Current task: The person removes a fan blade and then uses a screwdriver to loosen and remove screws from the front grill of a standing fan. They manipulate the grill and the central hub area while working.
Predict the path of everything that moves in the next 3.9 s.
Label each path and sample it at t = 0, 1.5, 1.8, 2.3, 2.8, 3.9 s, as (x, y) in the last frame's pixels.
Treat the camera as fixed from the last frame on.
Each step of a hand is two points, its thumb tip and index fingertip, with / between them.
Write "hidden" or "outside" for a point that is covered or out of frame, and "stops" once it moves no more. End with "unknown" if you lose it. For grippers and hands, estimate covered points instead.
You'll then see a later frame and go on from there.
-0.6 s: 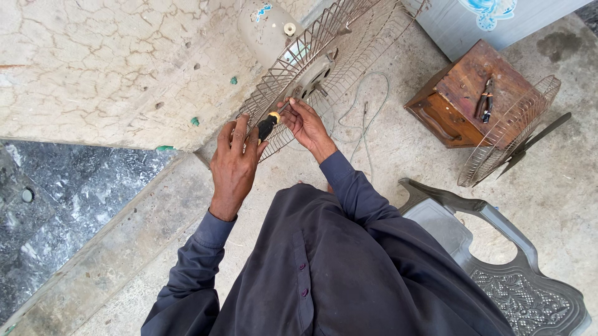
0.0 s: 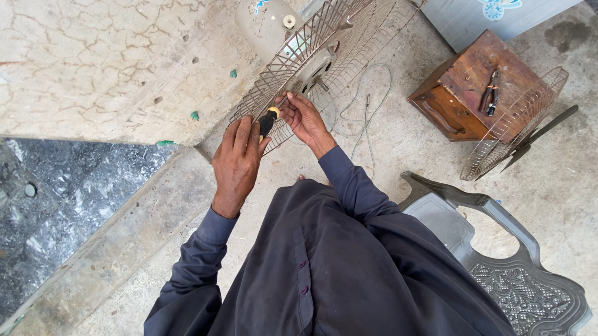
screwdriver with black and orange handle: (270, 117) (269, 114) (270, 116) (266, 120) (266, 120) (261, 127)
left hand: (268, 141)/(255, 123) (262, 141)/(256, 120) (259, 141)/(257, 122) (272, 148)/(256, 123) (259, 144)/(256, 127) (261, 154)/(255, 132)

